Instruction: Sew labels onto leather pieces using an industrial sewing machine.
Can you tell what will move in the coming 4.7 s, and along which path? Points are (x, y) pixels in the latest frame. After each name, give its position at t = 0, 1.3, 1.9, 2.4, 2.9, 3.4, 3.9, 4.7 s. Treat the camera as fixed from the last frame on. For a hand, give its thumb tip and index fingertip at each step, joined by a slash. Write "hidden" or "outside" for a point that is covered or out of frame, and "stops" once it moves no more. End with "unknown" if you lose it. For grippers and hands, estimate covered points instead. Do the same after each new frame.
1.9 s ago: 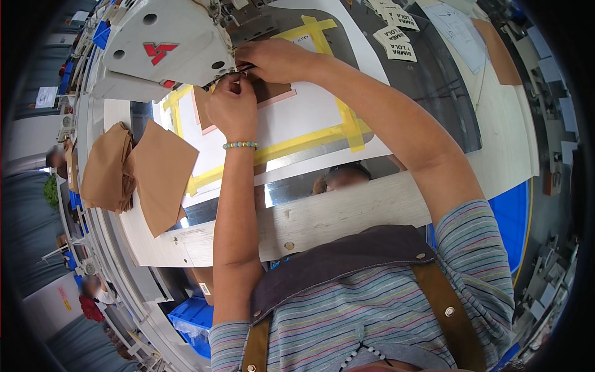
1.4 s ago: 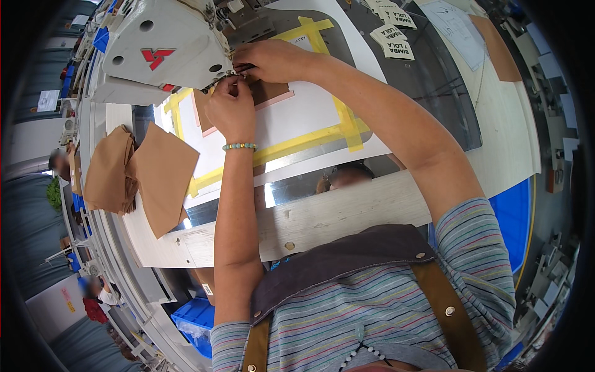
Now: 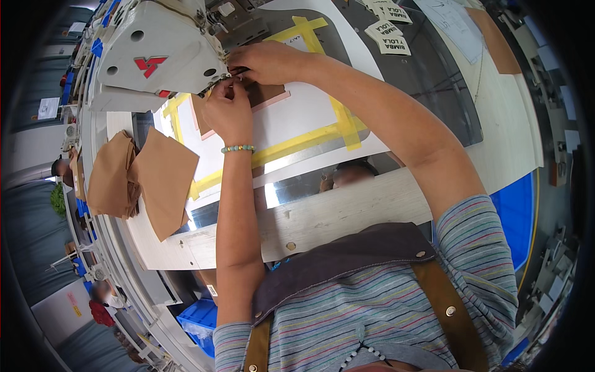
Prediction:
right hand: (241, 78)/(232, 71) (239, 77)/(233, 68) (240, 77)/(233, 68) (242, 74)/(234, 68) (241, 74)/(233, 67) (240, 74)/(233, 69) (242, 75)/(235, 66) (259, 71)/(255, 71)

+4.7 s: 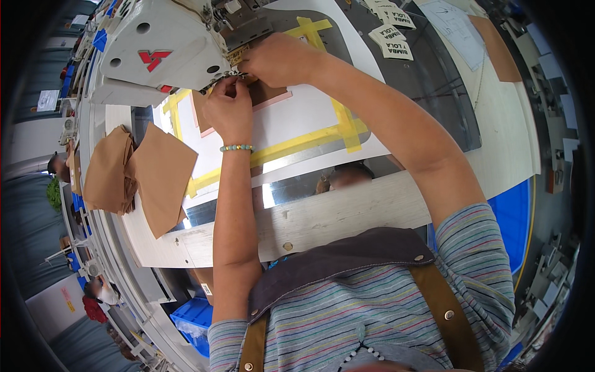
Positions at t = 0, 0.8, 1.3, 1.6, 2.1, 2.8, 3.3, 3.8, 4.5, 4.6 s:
black thread snips: hidden hidden hidden hidden hidden hidden hidden (266, 86) (304, 75) (311, 70)
left hand: (239, 82)/(238, 80) (237, 81)/(235, 81) (240, 81)/(238, 80) (239, 81)/(237, 79) (240, 81)/(238, 79) (239, 81)/(238, 79) (240, 90)/(251, 86) (248, 97)/(258, 91) (251, 97)/(262, 91) (252, 98)/(263, 92)
right hand: (261, 72)/(257, 72) (259, 73)/(258, 72) (258, 73)/(257, 74) (257, 75)/(258, 75) (257, 75)/(259, 75) (258, 74)/(255, 68) (246, 58)/(260, 57) (262, 105)/(265, 84) (288, 102)/(284, 79) (296, 88)/(286, 66)

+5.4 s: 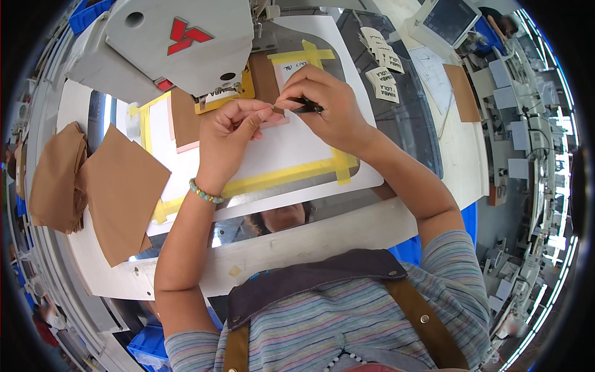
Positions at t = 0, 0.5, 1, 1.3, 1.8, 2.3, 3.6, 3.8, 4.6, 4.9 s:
black thread snips: (306, 105) (419, 275) (338, 121) (311, 92) (298, 82) (279, 48) (254, 70) (254, 69) (240, 76) (239, 73)
thin sewing thread: (276, 105) (267, 101) (271, 99) (264, 103) (261, 97) hidden hidden hidden hidden hidden
left hand: (264, 112)/(270, 109) (259, 109)/(261, 109) (263, 110)/(263, 108) (261, 110)/(263, 108) (260, 105)/(262, 105) (241, 100)/(241, 103) (229, 92)/(225, 93) stops
right hand: (291, 103)/(286, 101) (383, 324)/(306, 306) (293, 125)/(284, 106) (269, 111)/(268, 102) (263, 97)/(267, 99) (253, 59)/(257, 63) (246, 78)/(251, 75) (245, 79)/(249, 75) (237, 84)/(234, 80) (238, 84)/(233, 80)

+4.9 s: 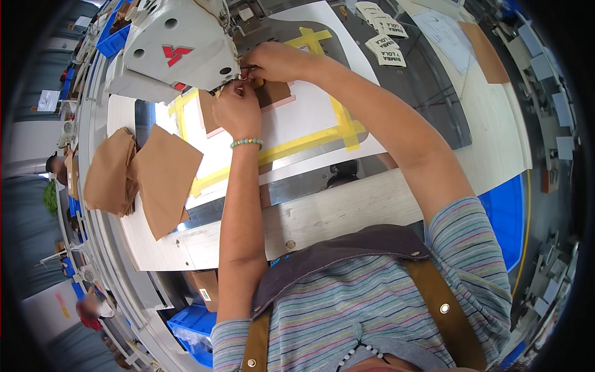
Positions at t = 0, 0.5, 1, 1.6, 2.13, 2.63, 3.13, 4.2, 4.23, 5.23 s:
black thread snips: (250, 67) (250, 68) (247, 72) (261, 85) (259, 62) (256, 70) (271, 83) (263, 64) (263, 64) (259, 67)
left hand: (245, 83)/(244, 85) (245, 84)/(245, 86) (249, 88)/(243, 85) (248, 97)/(247, 91) (235, 93)/(234, 92) (237, 92)/(236, 91) (238, 91)/(236, 90) (241, 94)/(239, 92) stops
right hand: (251, 76)/(247, 74) (250, 76)/(248, 74) (250, 75)/(245, 71) (266, 104)/(269, 102) (254, 74)/(258, 70) (251, 77)/(255, 74) (271, 109)/(280, 104) (252, 76)/(254, 72) stops

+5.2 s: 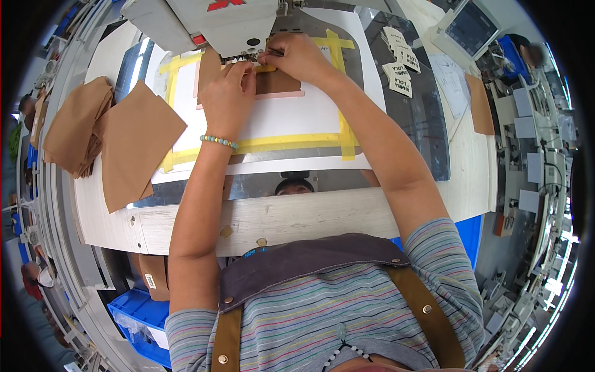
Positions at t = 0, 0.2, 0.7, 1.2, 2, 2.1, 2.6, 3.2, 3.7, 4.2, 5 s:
black thread snips: (274, 52) (278, 51) (273, 54) (437, 35) hidden hidden hidden hidden hidden hidden (369, 120)
left hand: (251, 75)/(250, 67) (259, 93)/(256, 77) (260, 111)/(262, 90) (266, 113)/(265, 85) (243, 147)/(243, 121) (233, 152)/(234, 128) (222, 141)/(225, 122) (238, 79)/(228, 63) (261, 62)/(241, 43) (259, 61)/(248, 49) (220, 107)/(222, 103)
right hand: (262, 59)/(265, 56) (264, 60)/(269, 56) (259, 62)/(264, 56) (424, 34)/(419, 38) (450, 63)/(454, 62) (451, 63)/(453, 62) (458, 58)/(459, 56) (441, 368)/outside outside outside (356, 127)/(361, 110)

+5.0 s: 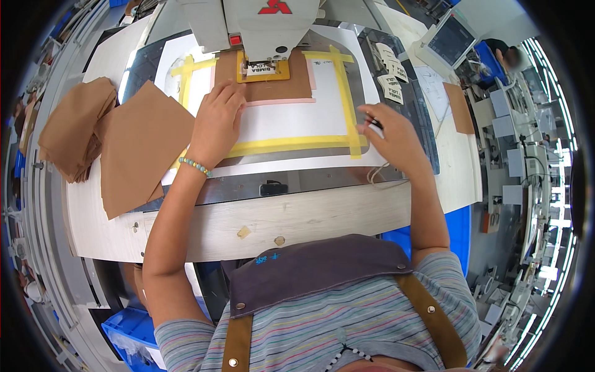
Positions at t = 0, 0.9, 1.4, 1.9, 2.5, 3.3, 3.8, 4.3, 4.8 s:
left hand: (236, 109)/(240, 104) (240, 133)/(244, 126) (233, 132)/(237, 125) (228, 132)/(233, 125) (221, 205)/(226, 197) (230, 225)/(231, 220) (234, 232)/(233, 222) (245, 225)/(247, 219) (245, 222)/(247, 217)
right hand: (363, 127)/(366, 113) (438, 82)/(439, 83) (433, 71)/(434, 71) (442, 64)/(443, 64) (433, 65)/(433, 65) (443, 57)/(445, 57) (448, 54)/(452, 56) stops

